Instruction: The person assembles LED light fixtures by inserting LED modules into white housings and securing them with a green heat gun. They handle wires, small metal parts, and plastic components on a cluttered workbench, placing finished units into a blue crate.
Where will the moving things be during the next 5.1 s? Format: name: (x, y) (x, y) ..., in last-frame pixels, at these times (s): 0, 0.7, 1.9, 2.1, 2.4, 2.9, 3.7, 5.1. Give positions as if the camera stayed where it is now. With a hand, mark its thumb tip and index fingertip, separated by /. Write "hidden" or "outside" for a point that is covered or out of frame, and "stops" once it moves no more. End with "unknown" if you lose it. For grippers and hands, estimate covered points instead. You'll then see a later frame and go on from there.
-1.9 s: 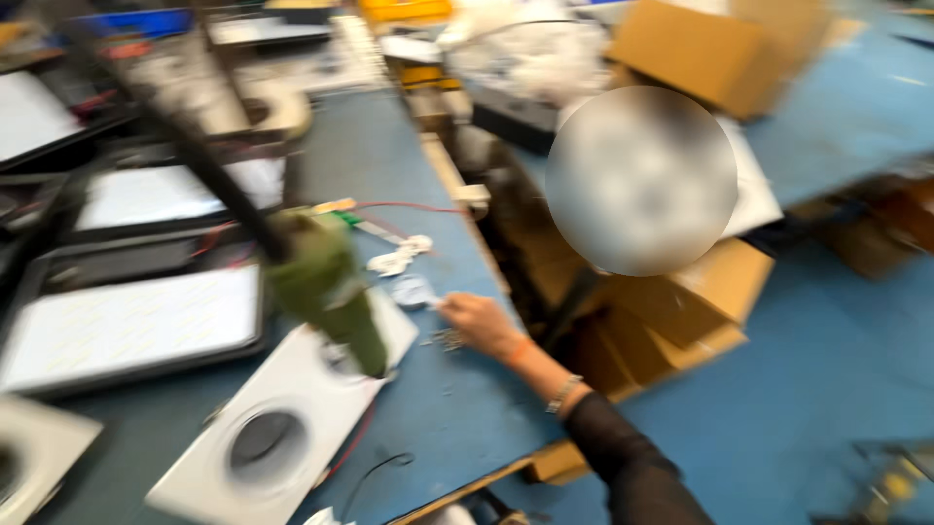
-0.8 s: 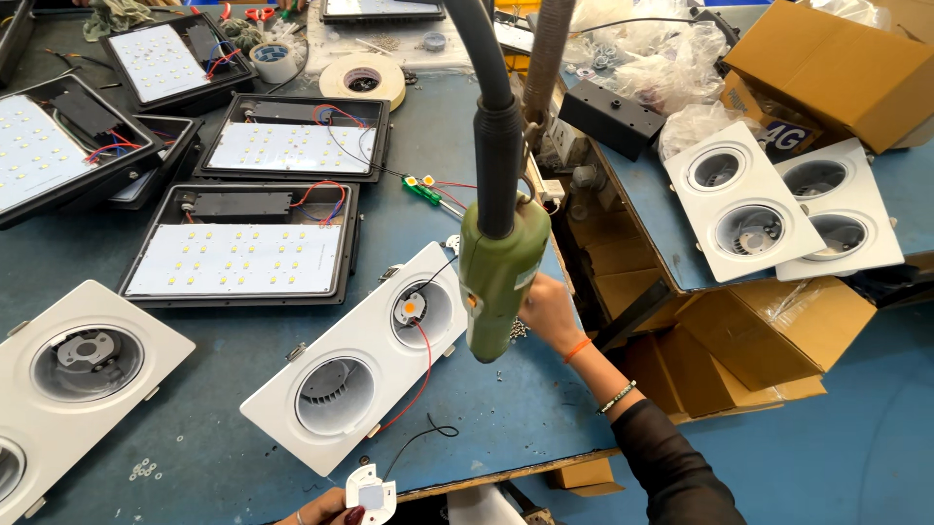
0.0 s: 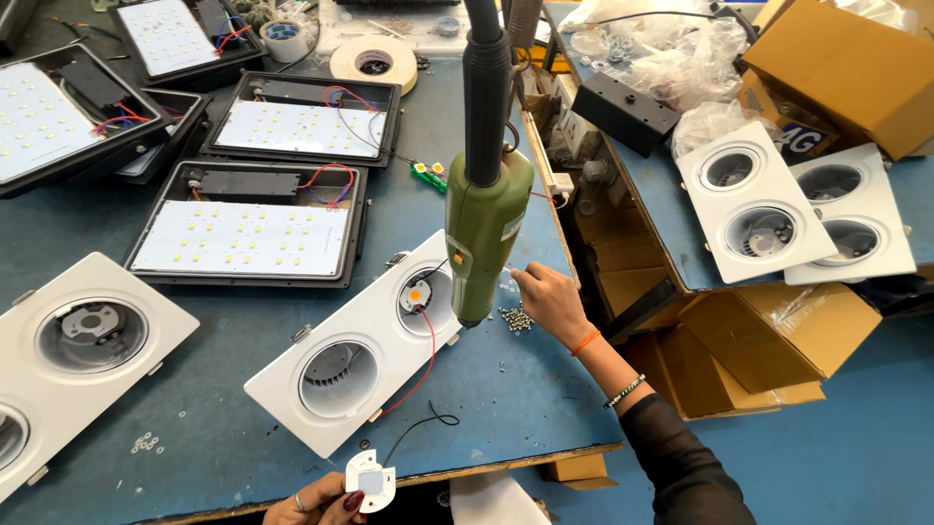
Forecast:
white LED module with red and black wires: (369, 481) (378, 478) (380, 474) (378, 473) (393, 462) (390, 453) (383, 468) (373, 468)
small white paste applicator stick: (509, 270) hidden hidden hidden (540, 271) (510, 406) (397, 473) (416, 467)
left hand: (355, 496)/(359, 483) (361, 495)/(369, 477) (359, 484)/(364, 470) (365, 477)/(367, 467) (374, 474)/(378, 462) (376, 472)/(385, 461) (374, 483)/(385, 476) (359, 485)/(370, 472)
right hand: (521, 281)/(514, 274) (517, 287)/(512, 285) (522, 286)/(516, 283) (519, 272)/(515, 271) (553, 277)/(545, 272) (534, 411)/(525, 405) (423, 493)/(408, 482) (438, 481)/(435, 474)

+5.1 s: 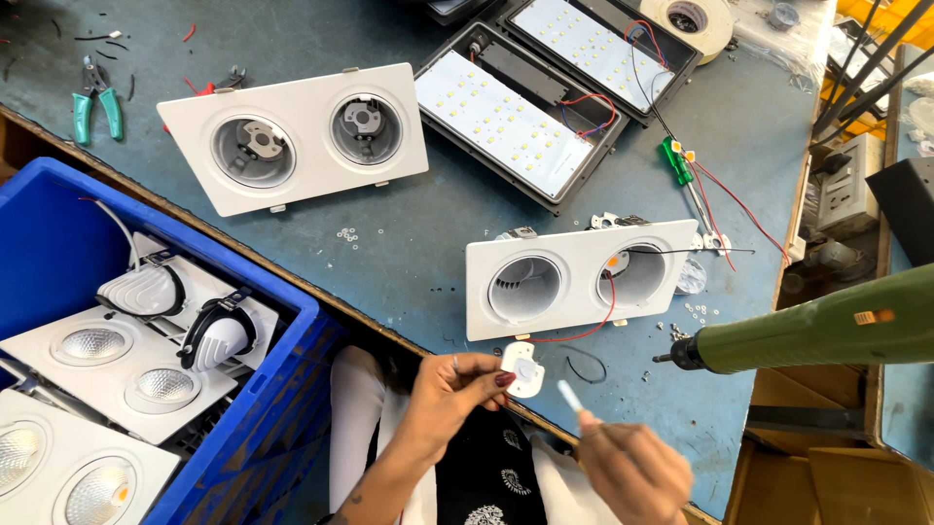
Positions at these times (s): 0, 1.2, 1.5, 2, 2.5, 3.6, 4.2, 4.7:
white twin-socket light housing: (579, 280) (579, 280) (575, 277) (568, 291) (602, 337) (616, 343) stops
white LED module with red and black wires: (521, 370) (422, 351) (453, 305) (454, 288) (516, 304) (498, 277) (542, 324) (568, 348)
small white paste applicator stick: (571, 397) (672, 379) (672, 379) (672, 379) hidden hidden hidden hidden
left hand: (505, 376)/(513, 372) (412, 357)/(420, 344) (444, 319)/(453, 299) (448, 303)/(458, 289) (501, 314)/(511, 300) (485, 295)/(495, 278) (522, 331)/(527, 318) (544, 351)/(552, 344)
right hand: (580, 421)/(590, 414) (682, 336)/(694, 320) (663, 274)/(674, 254) (681, 296)/(683, 288) (710, 370)/(711, 354) (581, 316)/(585, 268) (631, 311)/(622, 268) (585, 358)/(571, 336)

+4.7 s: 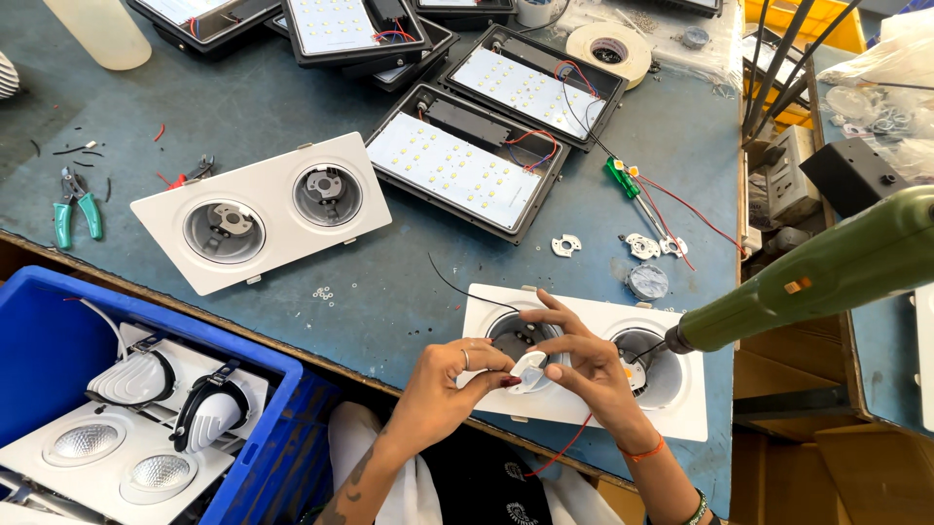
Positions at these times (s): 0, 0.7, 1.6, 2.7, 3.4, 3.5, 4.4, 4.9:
left hand: (506, 377)/(514, 370) (499, 378)/(508, 370) (491, 376)/(508, 363) (500, 365)/(499, 366) (492, 367)/(493, 367) (491, 367)/(491, 369) (519, 440)/(515, 376) (525, 435)/(510, 375)
right hand: (543, 378)/(530, 359) (535, 386)/(531, 377) (551, 368)/(525, 364) (562, 355)/(529, 357) (548, 361)/(525, 365) stops

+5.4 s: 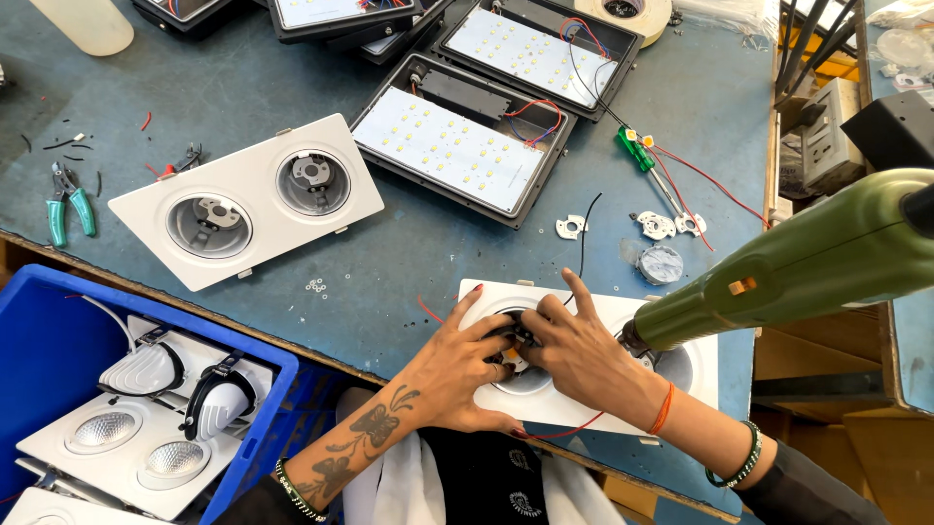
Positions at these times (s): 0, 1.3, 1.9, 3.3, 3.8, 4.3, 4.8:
left hand: (520, 435)/(505, 371) (511, 416)/(506, 361) (499, 404)/(500, 361) (512, 412)/(508, 363) (514, 419)/(502, 366) stops
right hand: (543, 354)/(522, 355) (717, 410)/(711, 393) (713, 395)/(698, 373) (694, 428)/(692, 414) (756, 417)/(770, 396) (631, 361)/(621, 346) (628, 348)/(632, 327)

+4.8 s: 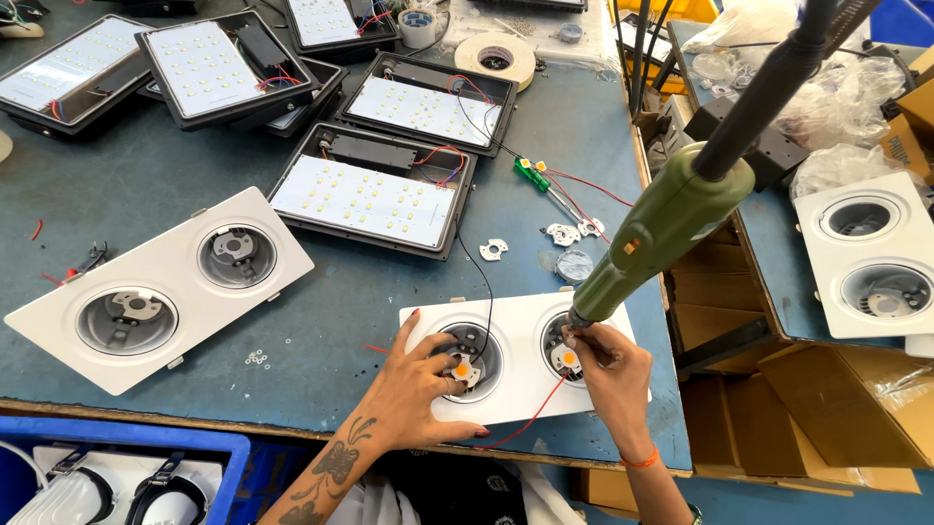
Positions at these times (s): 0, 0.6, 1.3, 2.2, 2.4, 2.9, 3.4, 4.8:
green electric screwdriver: (660, 230) (660, 230) (590, 317) (662, 248) (662, 249) (632, 251) (621, 252) (621, 252)
right hand: (570, 339)/(569, 321) (562, 357)/(559, 338) (509, 434)/(504, 416) (551, 409)/(554, 393) (555, 399)/(559, 384) (566, 374)/(563, 360) (531, 424)/(535, 397) (487, 364)/(465, 362)

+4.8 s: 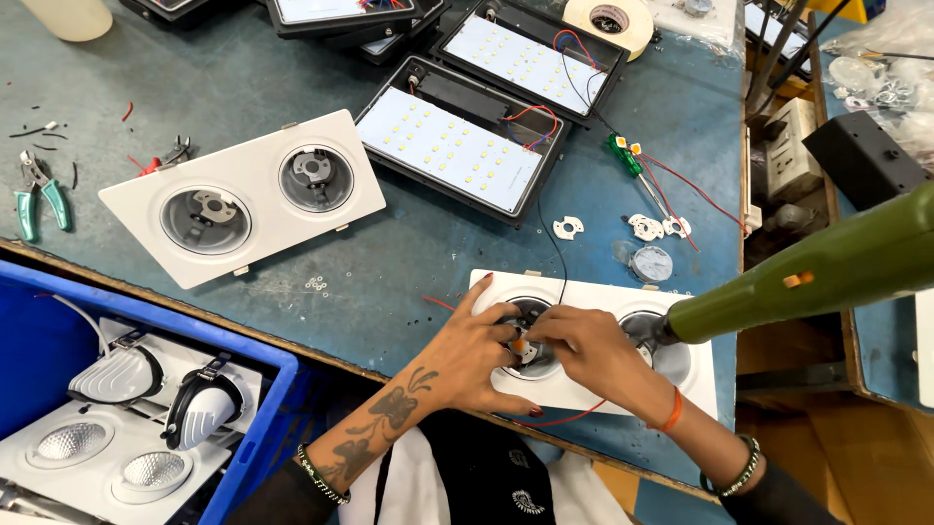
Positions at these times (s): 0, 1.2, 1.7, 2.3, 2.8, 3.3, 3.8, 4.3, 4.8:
right hand: (548, 342)/(527, 335) (531, 347)/(528, 332) (573, 361)/(560, 351) (542, 351)/(540, 347) (689, 419)/(689, 409) (666, 414)/(670, 405) (670, 409)/(682, 402) (673, 411)/(692, 399) (666, 412)/(680, 377)

